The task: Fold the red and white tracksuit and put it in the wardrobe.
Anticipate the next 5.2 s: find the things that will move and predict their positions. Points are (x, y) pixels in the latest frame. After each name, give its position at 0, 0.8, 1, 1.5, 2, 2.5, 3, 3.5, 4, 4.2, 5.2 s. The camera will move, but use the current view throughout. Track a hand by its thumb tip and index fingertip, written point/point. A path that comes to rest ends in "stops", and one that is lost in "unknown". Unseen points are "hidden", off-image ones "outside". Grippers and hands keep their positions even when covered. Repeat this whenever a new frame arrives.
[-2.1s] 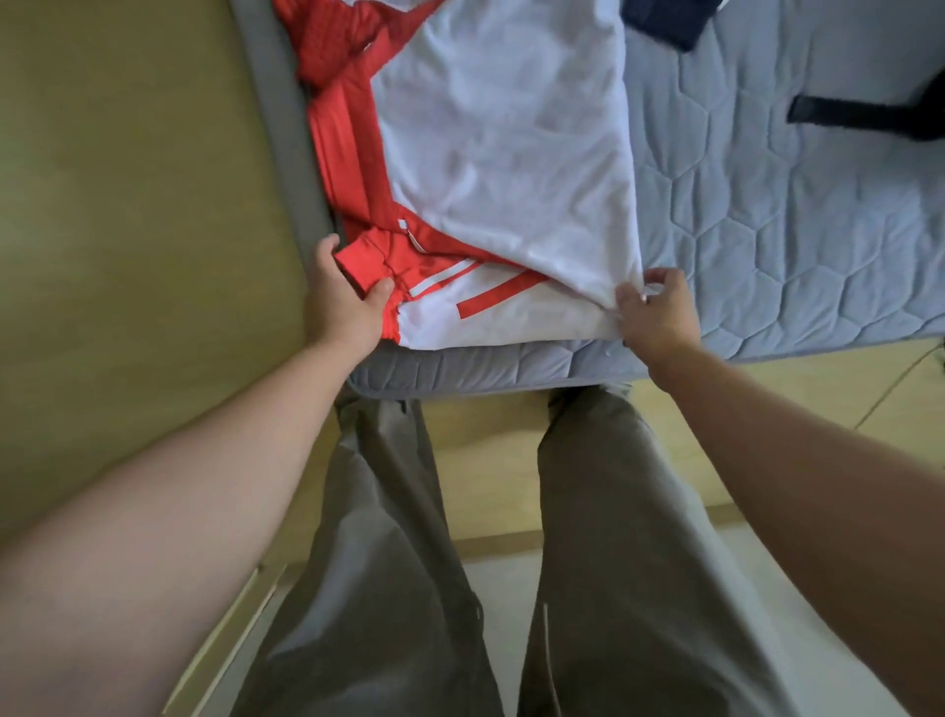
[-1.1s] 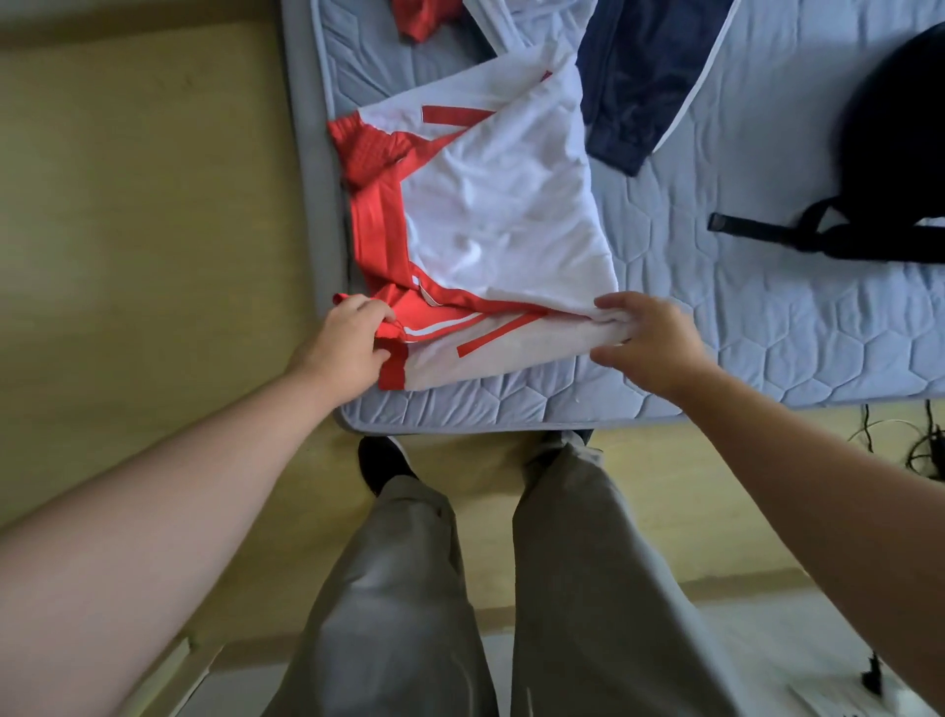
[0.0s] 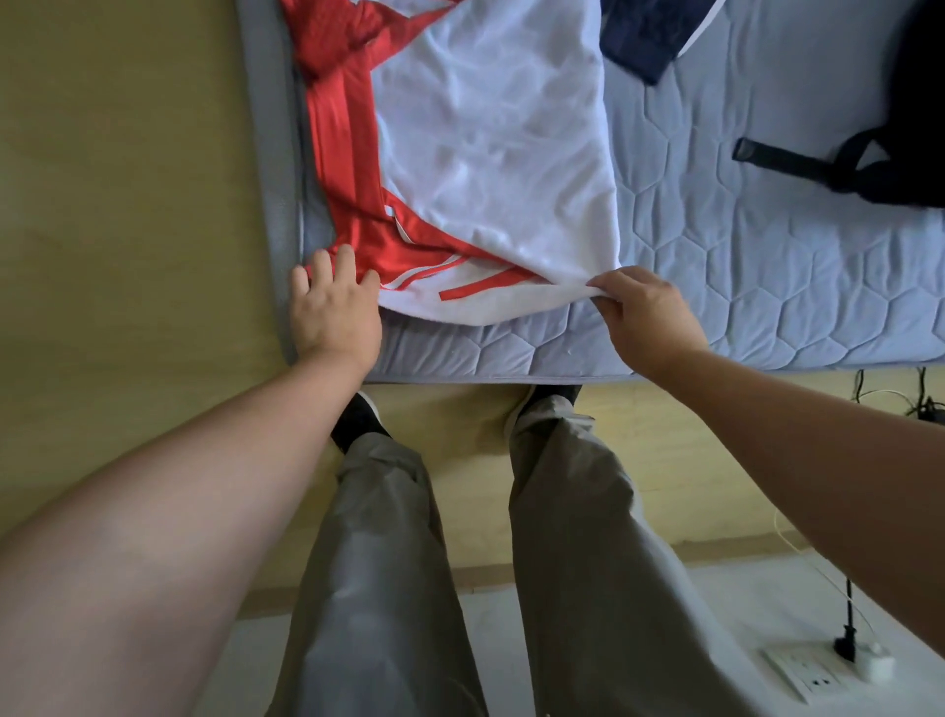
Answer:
red and white track jacket: (465, 155) (463, 311) (458, 271) (453, 230) (451, 222) (504, 249) (500, 243) (495, 251) (505, 244) (504, 244) (501, 205)
left hand: (360, 293)/(366, 285) (326, 440)/(369, 419) (314, 334)/(334, 336) (309, 187)/(307, 189) (291, 184)/(260, 188) (527, 157)/(551, 100) (549, 126)/(565, 119) (547, 123)/(548, 119) (561, 117)/(550, 111) (559, 108)/(547, 104) (519, 260)/(493, 202)
right hand: (597, 292)/(595, 287) (652, 421)/(640, 430) (613, 238)/(616, 267) (561, 114)/(550, 100) (544, 84)/(560, 96) (615, 179)/(586, 224) (590, 276)/(578, 249) (587, 266)/(587, 304) (594, 258)/(580, 305) (589, 258)/(578, 290) (585, 162)/(589, 183)

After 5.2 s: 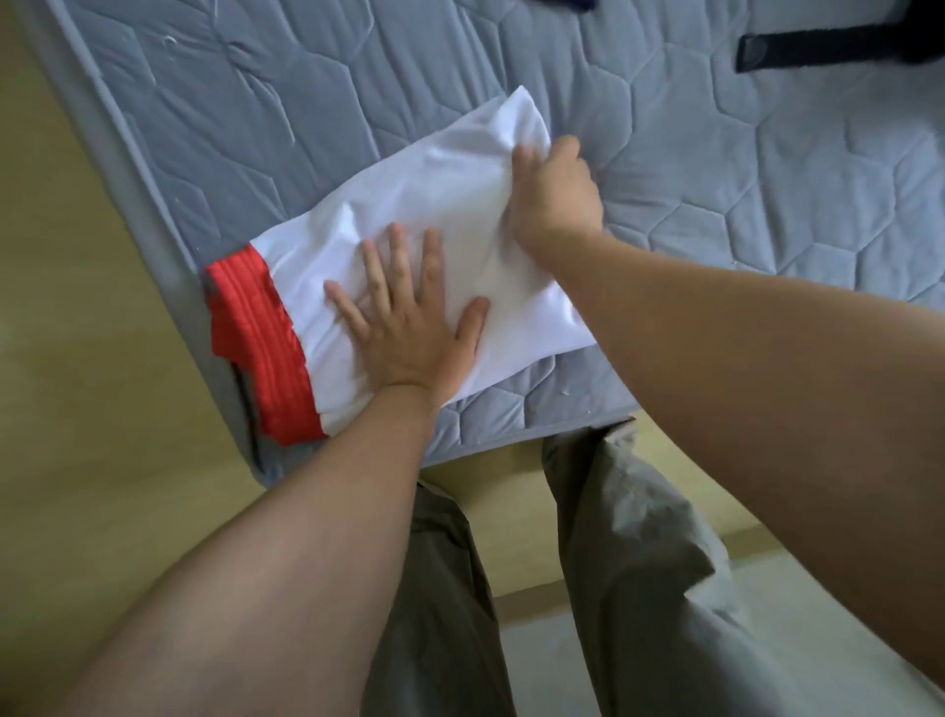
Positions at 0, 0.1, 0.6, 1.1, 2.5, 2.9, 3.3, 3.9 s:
red and white track jacket: (436, 237) (431, 239) (412, 253) (394, 254) (283, 338) (304, 326) (291, 343) hidden
left hand: (475, 299)/(424, 238) (481, 298)/(428, 237) (470, 316)/(406, 249) (450, 313)/(411, 253) (283, 374)/(264, 382) (286, 361)/(282, 386) (295, 393)/(256, 377) unknown
right hand: (526, 147)/(544, 166) (529, 146)/(550, 172) (544, 168)/(573, 205) (448, 199)/(495, 224) (325, 378)/(311, 353) (325, 419)/(321, 397) (276, 382)/(359, 286) unknown

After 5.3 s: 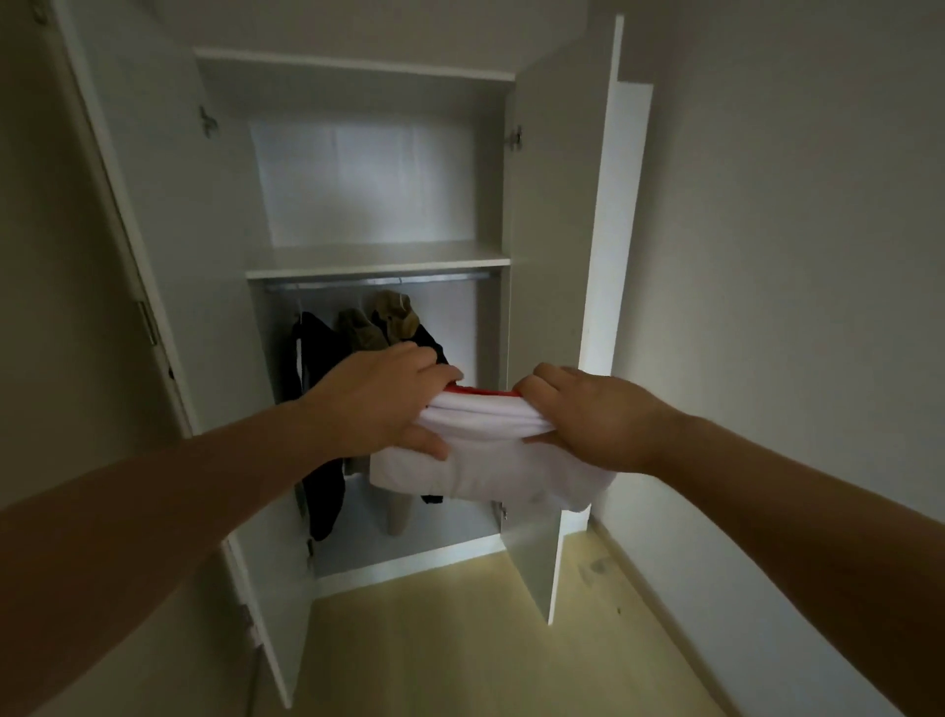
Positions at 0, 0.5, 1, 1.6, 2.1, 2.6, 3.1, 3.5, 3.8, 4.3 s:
red and white track jacket: (487, 441) (456, 310) (436, 238) (441, 202) (437, 239) (437, 233) (431, 230) (435, 230) (441, 232) (431, 224)
left hand: (452, 452)/(457, 374) (428, 319)/(416, 296) (406, 233)/(408, 226) (408, 201)/(414, 201) (424, 253)/(425, 239) (433, 239)/(424, 242) (418, 243)/(421, 235) (415, 237)/(424, 235) (424, 238)/(420, 241) (412, 229)/(418, 226)
right hand: (523, 430)/(514, 393) (480, 309)/(473, 287) (460, 247)/(459, 230) (462, 205)/(456, 196) (450, 251)/(449, 244) (449, 245)/(451, 246) (441, 239)/(443, 236) (429, 243)/(428, 242) (424, 248)/(421, 245) (448, 222)/(446, 229)

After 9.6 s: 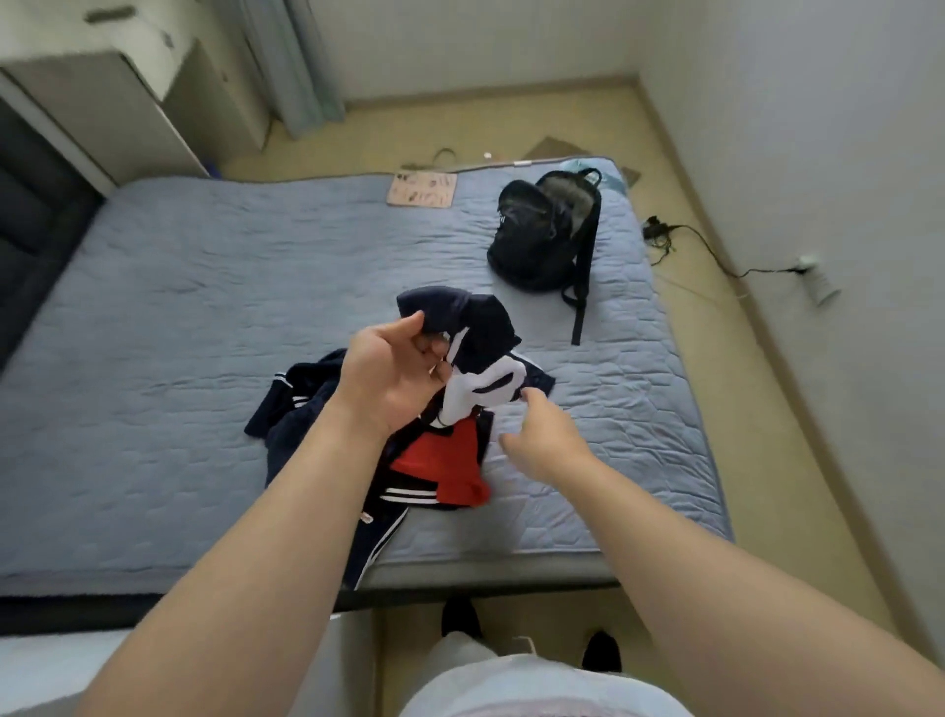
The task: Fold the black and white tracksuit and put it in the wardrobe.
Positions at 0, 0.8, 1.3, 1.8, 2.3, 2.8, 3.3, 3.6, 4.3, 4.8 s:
dark navy and white track jacket: (475, 362) (562, 393) (615, 352) (604, 332) (648, 303) (565, 358) (578, 381) (605, 359) (649, 370) (628, 412)
left hand: (424, 320)/(440, 311) (563, 84)/(562, 115) (611, 344)/(603, 308) (586, 332)/(570, 288) (569, 297)/(573, 297) (639, 139)/(623, 149) (676, 297)/(687, 245) (620, 353)/(623, 301) (583, 256)/(615, 242) (601, 304)/(596, 293)
right hand: (509, 432)/(520, 400) (628, 320)/(621, 333) (762, 91)/(755, 115) (814, 29)/(825, 40) (881, 26)/(902, 46) (661, 379)/(659, 251) (725, 152)/(719, 164) (753, 144)/(749, 161) outside (795, 409)/(822, 419)

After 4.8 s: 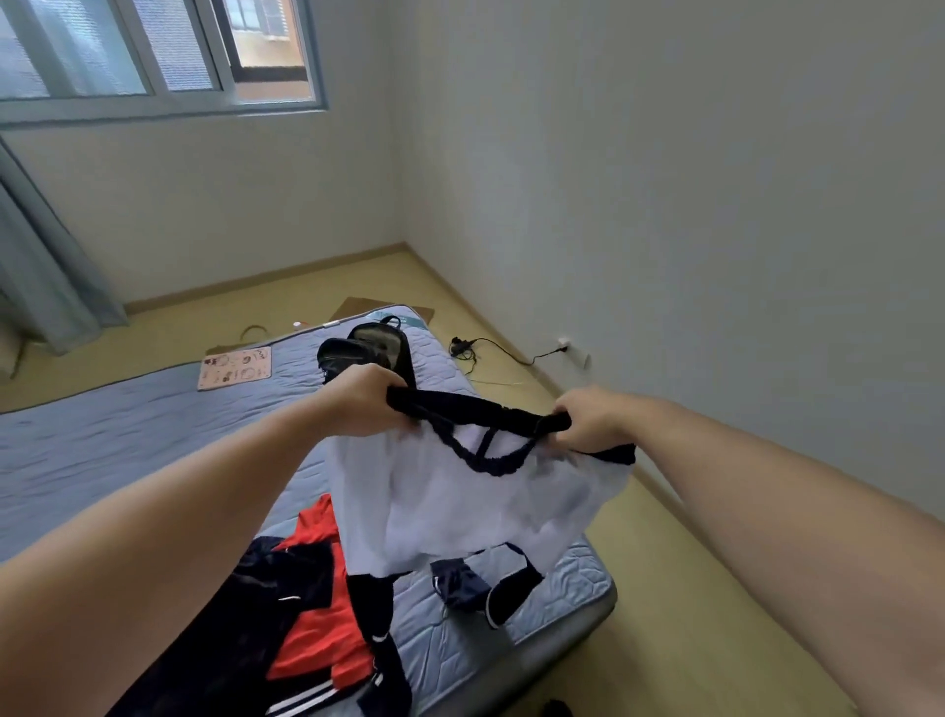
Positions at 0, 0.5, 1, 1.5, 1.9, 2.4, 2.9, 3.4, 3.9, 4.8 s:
dark navy and white track jacket: (465, 495) (457, 518) (439, 461) (392, 236) (406, 366) (433, 491) (446, 536) (446, 550) (442, 525) (445, 516)
left hand: (409, 420)/(403, 414) (381, 465)/(366, 475) (319, 369)/(329, 382) (291, 192)/(304, 175) (357, 416)/(359, 399) (406, 599)/(411, 579) (424, 683)/(433, 641) (441, 709)/(440, 677) (462, 582)/(463, 583) (507, 488)/(498, 488)
right hand: (547, 444)/(563, 444) (518, 458)/(544, 447) (485, 327)/(477, 330) (488, 162)/(468, 152) (482, 343)/(473, 342) (521, 521)/(508, 526) (543, 589)/(531, 593) (542, 627)/(532, 622) (520, 520)/(513, 520) (466, 429)/(465, 418)

